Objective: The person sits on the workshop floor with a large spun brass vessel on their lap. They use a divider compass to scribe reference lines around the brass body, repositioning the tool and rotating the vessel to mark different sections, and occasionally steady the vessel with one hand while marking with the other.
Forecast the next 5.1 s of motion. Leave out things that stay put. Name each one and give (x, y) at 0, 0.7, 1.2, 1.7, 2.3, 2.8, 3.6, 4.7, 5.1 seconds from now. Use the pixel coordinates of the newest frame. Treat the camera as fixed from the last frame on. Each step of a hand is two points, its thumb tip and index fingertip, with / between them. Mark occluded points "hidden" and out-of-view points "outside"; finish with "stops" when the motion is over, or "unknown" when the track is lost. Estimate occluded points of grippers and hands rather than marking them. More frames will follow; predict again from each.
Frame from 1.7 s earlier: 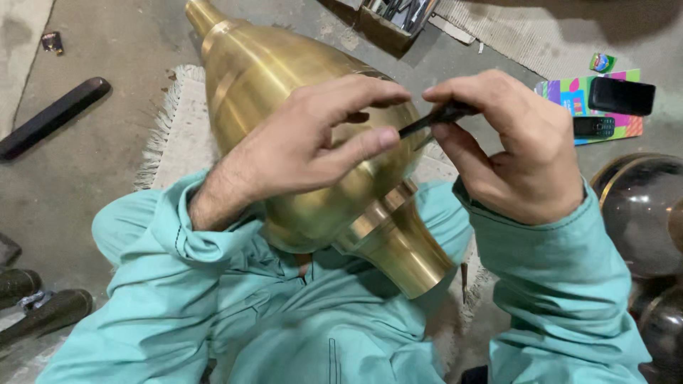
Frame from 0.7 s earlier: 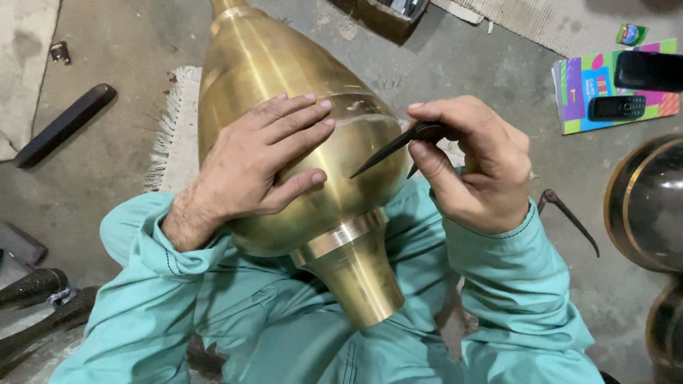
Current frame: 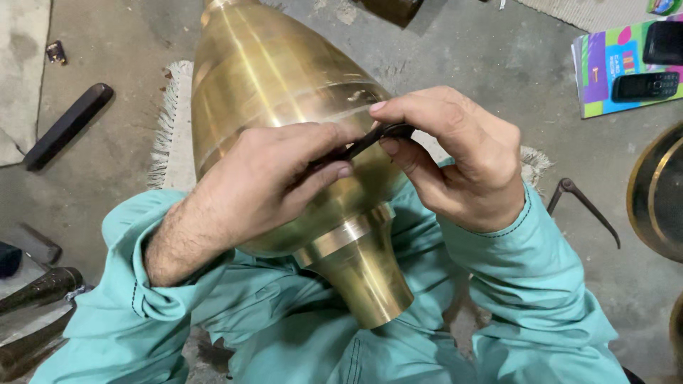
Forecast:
large spun brass vessel: (299, 137) (312, 134) (322, 132) (325, 132) (328, 131) (319, 136) (298, 154) stops
dark straight-legged divider compass: (368, 141) (371, 138) (373, 137) (371, 142) (369, 143) (385, 166) (386, 230) (379, 231) (378, 233)
left hand: (347, 176)/(351, 142) (342, 175)/(351, 145) (339, 176)/(350, 142) (334, 179)/(350, 145) (333, 181)/(351, 145) (331, 185)/(355, 159) (322, 200)/(362, 192) stops
right hand: (387, 137)/(388, 105) (409, 128)/(384, 98) (408, 129)/(391, 97) (407, 133)/(391, 104) (408, 137)/(392, 109) (411, 188)/(405, 138) (389, 243)/(404, 215) (384, 246)/(397, 219) (383, 248)/(397, 221)

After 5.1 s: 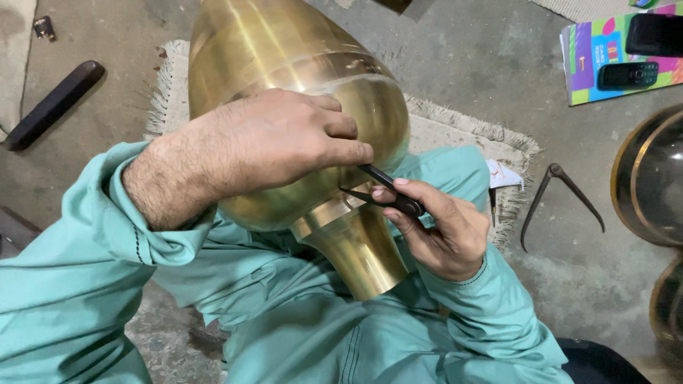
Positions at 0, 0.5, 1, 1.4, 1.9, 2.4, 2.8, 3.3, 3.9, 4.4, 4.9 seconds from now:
large spun brass vessel: (299, 107) (311, 105) (321, 95) (322, 98) (285, 117) (240, 117) (247, 110) (232, 109) (230, 112) (250, 121) (265, 124)
dark straight-legged divider compass: (382, 190) (377, 114) (376, 98) (371, 101) (335, 136) (297, 174) (306, 103) (260, 123) (321, 185) (353, 181) (358, 187)
left hand: (326, 162)/(366, 150) (326, 150)/(350, 119) (334, 137)/(348, 105) (333, 141)/(345, 111) (300, 152)/(319, 125) (284, 108)/(303, 78) (220, 77)/(225, 61) (221, 78)/(226, 62) (317, 153)/(332, 138) (330, 169)/(350, 158) (324, 159)/(349, 152)
right hand: (386, 208)/(401, 177) (411, 121)/(402, 69) (405, 98)/(402, 44) (404, 102)/(380, 45) (192, 129)/outside (326, 172)/(297, 131) (291, 94)/(299, 80) (258, 123)/(277, 120) (345, 232)/(289, 193) (378, 225)/(342, 197) (344, 219)/(348, 204)

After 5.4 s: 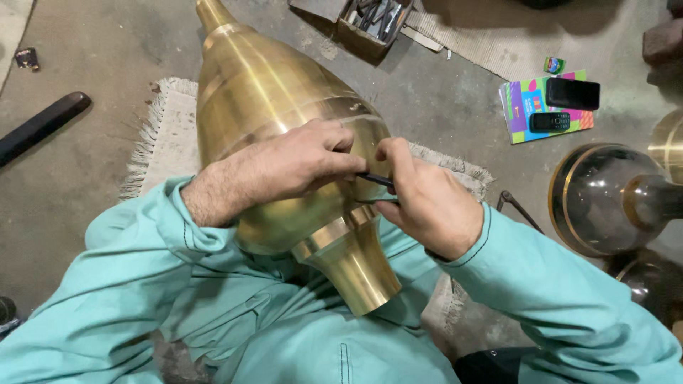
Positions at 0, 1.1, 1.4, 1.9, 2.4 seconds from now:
dark straight-legged divider compass: (378, 186) hidden hidden (367, 146) (356, 185)
left hand: (336, 178)/(362, 167) (328, 182)/(318, 161) (335, 174)/(325, 159) (337, 181)/(342, 154) (328, 195)/(337, 172)
right hand: (379, 206)/(383, 154) (307, 184)/(292, 151) (323, 169)/(308, 142) (387, 135)/(373, 119) (388, 207)/(366, 167)

